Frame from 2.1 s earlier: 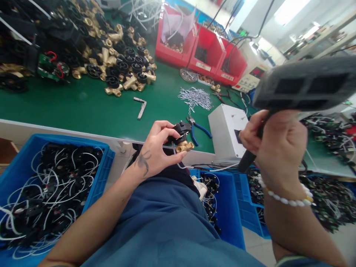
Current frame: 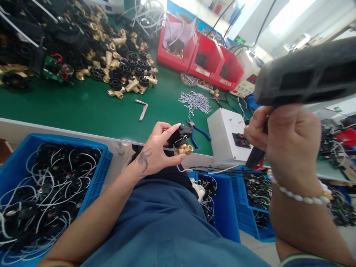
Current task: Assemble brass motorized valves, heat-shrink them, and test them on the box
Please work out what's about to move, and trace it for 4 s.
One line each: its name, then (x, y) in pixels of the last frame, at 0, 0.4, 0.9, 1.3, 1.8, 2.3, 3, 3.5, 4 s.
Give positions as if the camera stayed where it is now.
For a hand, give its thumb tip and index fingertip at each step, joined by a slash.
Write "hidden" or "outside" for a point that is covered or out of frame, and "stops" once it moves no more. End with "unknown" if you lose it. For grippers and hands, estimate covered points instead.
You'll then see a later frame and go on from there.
black rubber mallet: (300, 85) (238, 111) (226, 119) (309, 85) (200, 137) (280, 102) (219, 124) (218, 132) (218, 132)
brass valve with black motor housing: (181, 141) (182, 141) (182, 142) (183, 142) (178, 141) (183, 141) (187, 140) (193, 144) (194, 146)
left hand: (182, 156)/(183, 126) (184, 156)/(184, 127) (184, 157)/(184, 127) (185, 157)/(187, 128) (184, 156)/(183, 126) (186, 157)/(187, 127) (191, 154)/(188, 126) (195, 157)/(193, 130) (197, 161)/(194, 132)
right hand: (231, 113)/(238, 136) (214, 128)/(231, 144) (212, 130)/(230, 144) (247, 107)/(248, 134) (198, 147)/(220, 155) (228, 122)/(238, 144) (196, 139)/(197, 139) (194, 142)/(196, 140) (194, 139)/(197, 143)

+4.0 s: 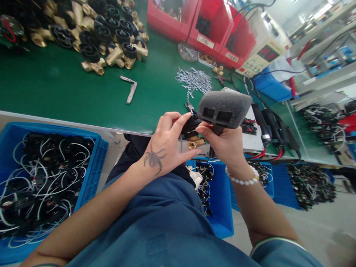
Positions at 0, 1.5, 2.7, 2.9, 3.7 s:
black rubber mallet: (223, 114) (352, 63) (157, 70) (148, 66) (148, 66)
brass valve with black motor housing: (192, 133) (188, 129) (166, 127) (164, 128) (221, 166)
left hand: (196, 150)/(193, 116) (191, 145)/(188, 110) (174, 145)/(157, 102) (177, 151)/(154, 101) (250, 195)/(267, 141)
right hand: (193, 125)/(196, 130) (295, 86)/(270, 124) (153, 77)/(154, 81) (148, 53)/(145, 56) (240, 148)/(195, 118)

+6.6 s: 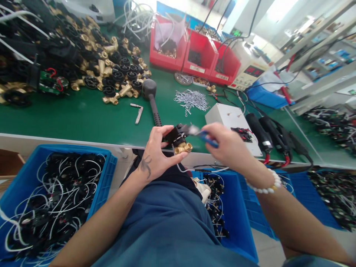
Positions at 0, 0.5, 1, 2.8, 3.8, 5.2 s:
blue-handled cutting pliers: (202, 135) (231, 123) (272, 119) hidden (278, 116) (199, 136)
left hand: (185, 153)/(175, 130) (185, 153)/(179, 125) (185, 154)/(180, 126) (188, 154)/(180, 143) stops
right hand: (214, 131)/(211, 127) (219, 127)/(217, 124) (227, 125)/(226, 120) unknown

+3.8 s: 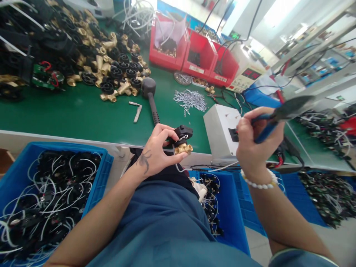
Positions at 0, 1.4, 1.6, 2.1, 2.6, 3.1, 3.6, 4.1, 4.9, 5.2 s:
brass valve with black motor housing: (181, 139) (181, 143) (181, 141) (184, 132) stops
blue-handled cutting pliers: (274, 119) (197, 136) (194, 133) (195, 118) (221, 120) (237, 107) (206, 126) (214, 119) (196, 130) (199, 128)
left hand: (185, 154)/(178, 143) (187, 156)/(180, 143) (187, 152)/(180, 140) (181, 131)/(181, 133) (174, 129)/(176, 134) (174, 129)/(176, 134) (173, 129)/(176, 133) (172, 129)/(176, 134) (171, 128)/(174, 132) (187, 142)/(176, 134)
right hand: (230, 125)/(230, 124) (186, 137)/(187, 138) (185, 133)/(186, 133) (188, 124)/(189, 124) (212, 123)/(209, 122) (216, 119)/(213, 118) (208, 126)/(205, 124) (208, 126)/(203, 124) (193, 134)/(194, 133) (191, 135)/(189, 124)

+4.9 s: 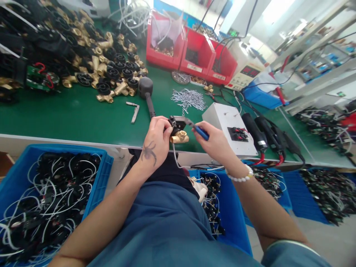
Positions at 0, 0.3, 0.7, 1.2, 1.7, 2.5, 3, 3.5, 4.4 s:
brass valve with black motor housing: (178, 129) (180, 130) (193, 144) (206, 154) (198, 160) (193, 145) (183, 143) (181, 142) (181, 140)
blue-handled cutting pliers: (195, 128) (198, 126) (204, 134) (208, 141) (213, 176) (219, 138) (217, 130) (210, 134) (200, 139)
left hand: (170, 126)/(172, 130) (185, 140)/(174, 133) (200, 158)/(196, 139) (211, 165)/(215, 155) (197, 163)/(213, 153) (200, 172)/(197, 131) (186, 164)/(182, 128) (188, 161)/(180, 129) (185, 156)/(181, 127)
right hand: (192, 132)/(193, 132) (190, 134)/(188, 122) (200, 140)/(189, 137) (214, 146)/(187, 154) (206, 146)/(181, 160) (210, 150)/(201, 127) (203, 148)/(203, 120) unknown

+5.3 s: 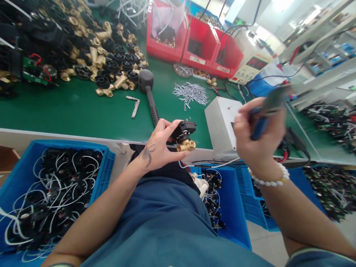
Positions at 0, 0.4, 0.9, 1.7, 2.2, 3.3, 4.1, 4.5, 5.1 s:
blue-handled cutting pliers: (264, 113) (201, 135) (231, 121) (212, 130) (218, 130) (205, 125) (193, 132) (208, 130) (232, 128)
left hand: (187, 153)/(185, 123) (187, 153)/(185, 123) (187, 152)/(185, 123) (188, 153)/(187, 124) (188, 153)/(187, 125) (185, 151)/(183, 123) (185, 149)/(175, 137) stops
right hand: (226, 121)/(222, 115) (217, 130)/(213, 125) (218, 127)/(213, 123) (220, 129)/(212, 125) (220, 132)/(211, 128) (193, 137)/(187, 126) (183, 147)/(177, 131) unknown

